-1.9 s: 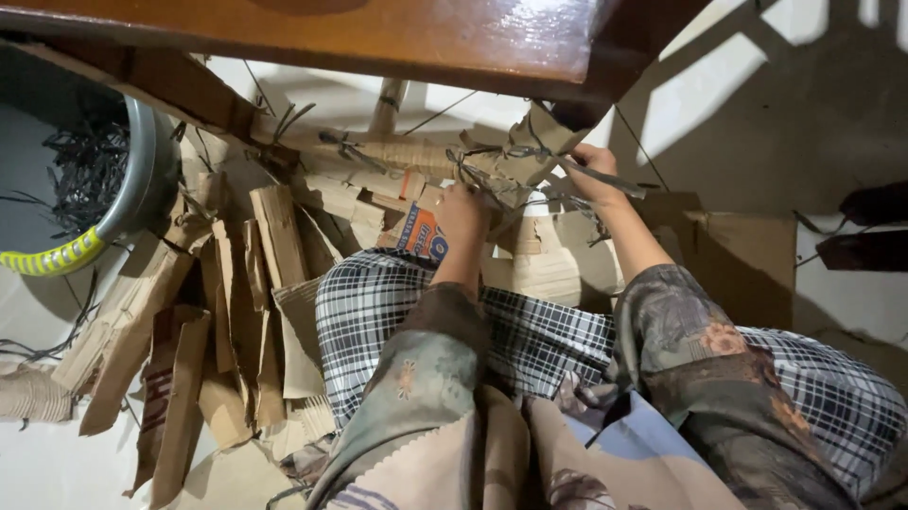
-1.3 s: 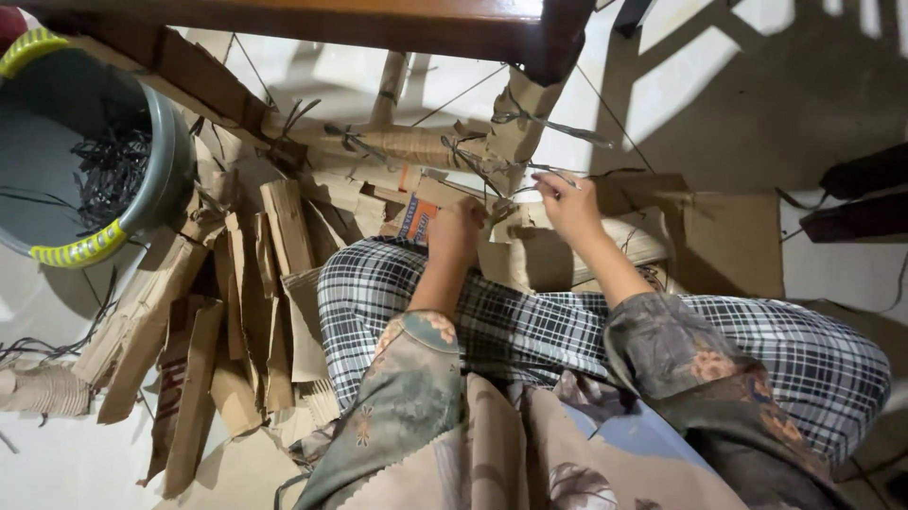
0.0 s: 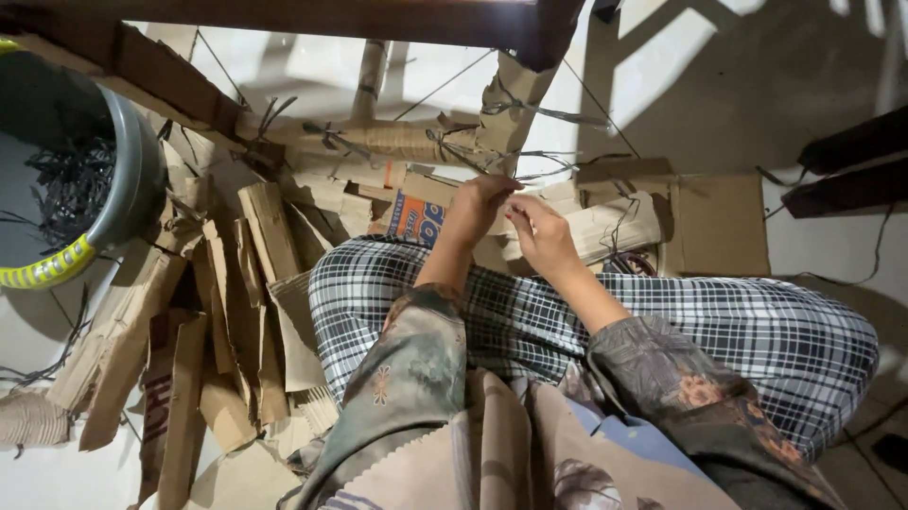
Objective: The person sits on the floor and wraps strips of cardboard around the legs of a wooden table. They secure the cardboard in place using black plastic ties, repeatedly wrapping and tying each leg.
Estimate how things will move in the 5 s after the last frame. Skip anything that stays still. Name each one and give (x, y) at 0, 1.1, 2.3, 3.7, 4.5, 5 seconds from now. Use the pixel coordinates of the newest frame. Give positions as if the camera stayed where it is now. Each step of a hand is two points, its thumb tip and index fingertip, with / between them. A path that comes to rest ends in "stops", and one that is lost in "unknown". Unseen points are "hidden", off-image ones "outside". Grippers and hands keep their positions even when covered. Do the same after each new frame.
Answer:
black plastic tie: (518, 184) (498, 185) (505, 180) (516, 185) (512, 176) (510, 178)
left hand: (509, 194)/(521, 185) (482, 181)/(478, 176) (449, 188)/(459, 191) (518, 176)/(511, 172) (516, 179)/(509, 174) (510, 184)/(506, 176)
right hand: (511, 213)/(505, 204) (504, 197)/(501, 199) (540, 157)/(537, 160) (519, 200)/(518, 199) (515, 177)/(519, 171) (513, 179)/(517, 174)

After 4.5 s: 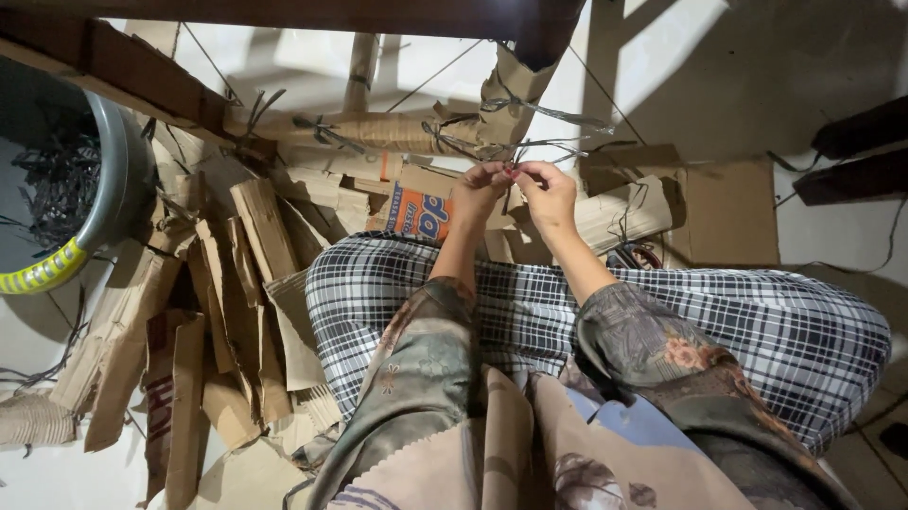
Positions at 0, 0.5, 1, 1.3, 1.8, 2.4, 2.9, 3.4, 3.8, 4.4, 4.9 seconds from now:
wide plain cardboard strip: (613, 215) (613, 215) (613, 215) (613, 215) (613, 215) (613, 215) (613, 215) (613, 215) (613, 215) (613, 215) (587, 241)
left hand: (518, 169)/(510, 165) (511, 175)/(507, 167) (507, 168)/(506, 175) (510, 171)/(508, 173) (514, 165)/(511, 174) (511, 168)/(512, 175) (517, 175)/(516, 183) (515, 173)/(510, 185) (492, 173)/(478, 170) (471, 164)/(454, 166) (504, 229)/(469, 182)
right hand: (516, 168)/(521, 161) (514, 170)/(518, 165) (516, 167)/(518, 160) (514, 167)/(516, 162) (517, 171)/(519, 165) (515, 170)/(518, 163) (516, 168)/(520, 167) (511, 168)/(516, 168) (520, 158)/(526, 155) (563, 128)/(574, 129) (531, 263)/(519, 242)

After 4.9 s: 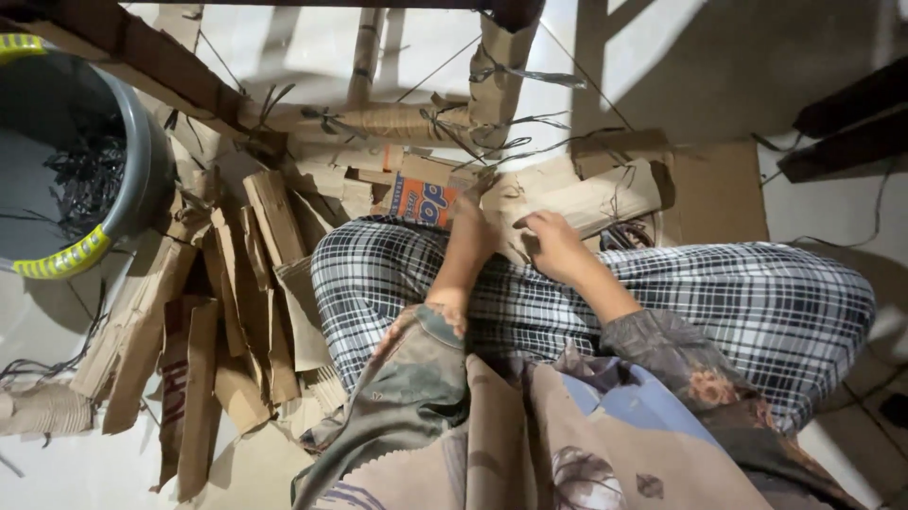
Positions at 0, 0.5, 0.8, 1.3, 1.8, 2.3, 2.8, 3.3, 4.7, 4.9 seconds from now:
wooden chair: (355, 6) (355, 6) (355, 6) (355, 6) outside outside outside outside outside outside
wide plain cardboard strip: (575, 203) (555, 211) (594, 187) (606, 195) (614, 197) stops
left hand: (502, 212)/(469, 171) (486, 211)/(465, 180) (477, 213)/(462, 179) (486, 211)/(469, 179) (417, 124)/(373, 123) (416, 137)/(372, 126) (357, 109)/(303, 97) (325, 119)/(277, 103) (438, 170)/(385, 138) (439, 170)/(387, 140)
right hand: (529, 248)/(517, 227) (573, 229)/(549, 189) (612, 208)/(605, 165) (562, 226)/(563, 202) (510, 132)/(521, 112) (496, 129)/(509, 96) (423, 112)/(420, 91) (350, 118)/(369, 121) outside outside

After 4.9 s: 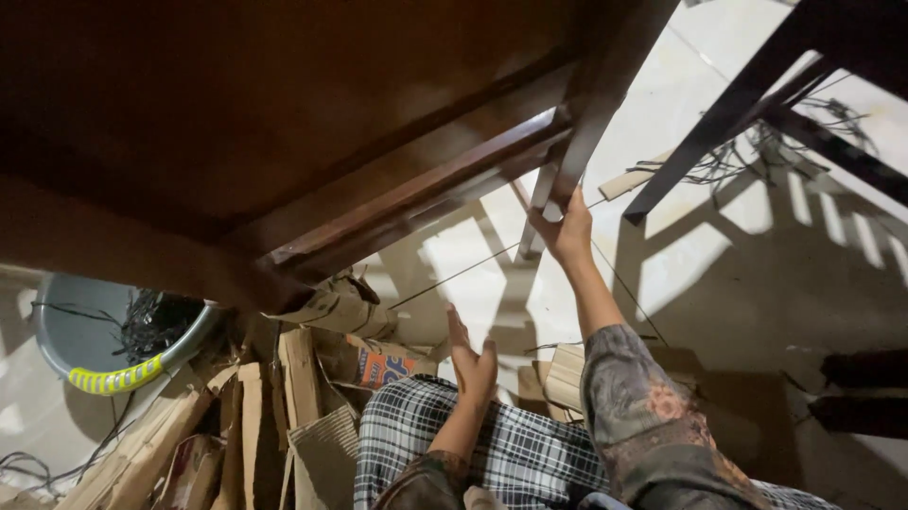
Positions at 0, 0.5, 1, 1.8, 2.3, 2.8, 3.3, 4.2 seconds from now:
wooden chair: (333, 142) (323, 154) (350, 222) (392, 261) stops
wide plain cardboard strip: (570, 378) (570, 378) (570, 378) (611, 380) (628, 393) (556, 387) (571, 339) (564, 317)
left hand: (490, 343)/(448, 308) (492, 358)/(458, 318) (526, 392)/(530, 362) (563, 388)/(541, 353) (556, 376)/(557, 370) (537, 362)/(541, 343) (549, 354)/(553, 337) (557, 346)/(537, 310)
right hand: (532, 215)/(554, 192) (534, 267)/(568, 234) (552, 322)/(574, 278) (612, 404)/(628, 365) (605, 409)/(622, 382) (565, 359)/(571, 336) (573, 347)/(580, 335) (588, 317)/(599, 310)

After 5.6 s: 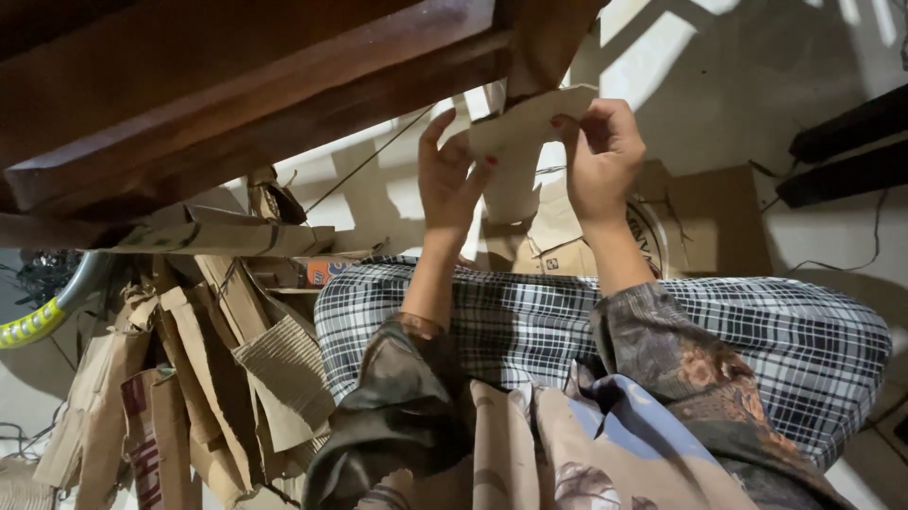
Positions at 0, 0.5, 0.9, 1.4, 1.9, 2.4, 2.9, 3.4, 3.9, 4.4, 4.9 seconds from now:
gray basin with yellow handles holding black ties: (36, 286) (36, 286) (36, 286) (36, 286) (36, 286) (36, 286) (36, 286) (36, 286) (36, 286) (36, 286) outside
wide plain cardboard strip: (519, 144) (522, 150) (523, 133) (514, 143) (541, 129) stops
left hand: (496, 163)/(450, 115) (509, 167)/(498, 128) (504, 144)/(474, 124) (492, 174)/(442, 129) (488, 191)/(438, 151) (421, 313)/(422, 302) (349, 420)/(349, 410) (215, 462)/(207, 460) (281, 403)/(252, 394) (310, 406)/(288, 393) (303, 411)/(287, 397)
right hand: (555, 109)/(574, 110) (553, 115)/(566, 120) (579, 100)/(591, 108) (570, 130)/(587, 106) (548, 195)/(560, 174) (448, 320)/(441, 302) (354, 384)/(336, 358) (313, 371)/(305, 354) (225, 362)/(215, 364) (59, 331)/(31, 321) (125, 287)/(87, 299)

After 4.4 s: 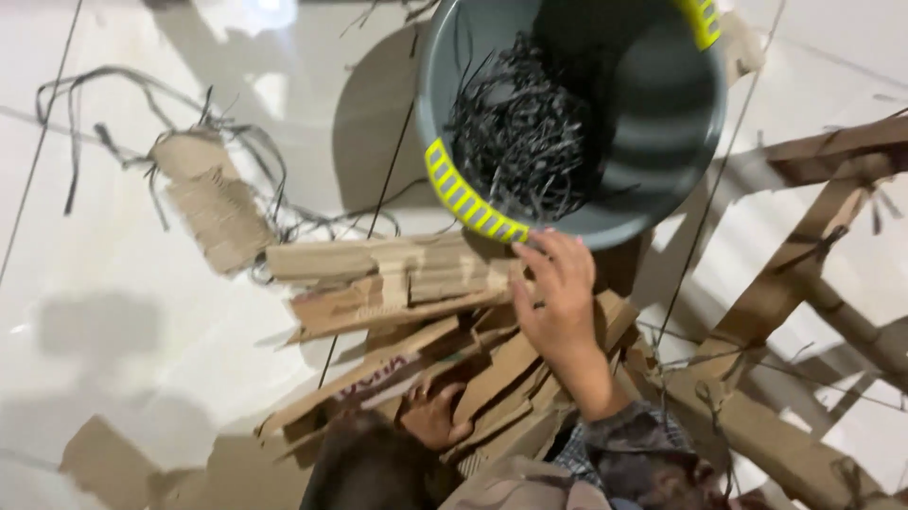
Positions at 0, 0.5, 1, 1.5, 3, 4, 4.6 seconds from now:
gray basin with yellow handles holding black ties: (570, 106) (563, 106) (521, 221) (555, 385) outside outside outside
left hand: (473, 421)/(461, 382) (472, 425)/(458, 385) (471, 413)/(456, 367) (449, 442)/(443, 430) outside outside outside
right hand: (516, 271)/(519, 247) (556, 262)/(530, 241) (567, 390)/(532, 389) outside outside outside outside

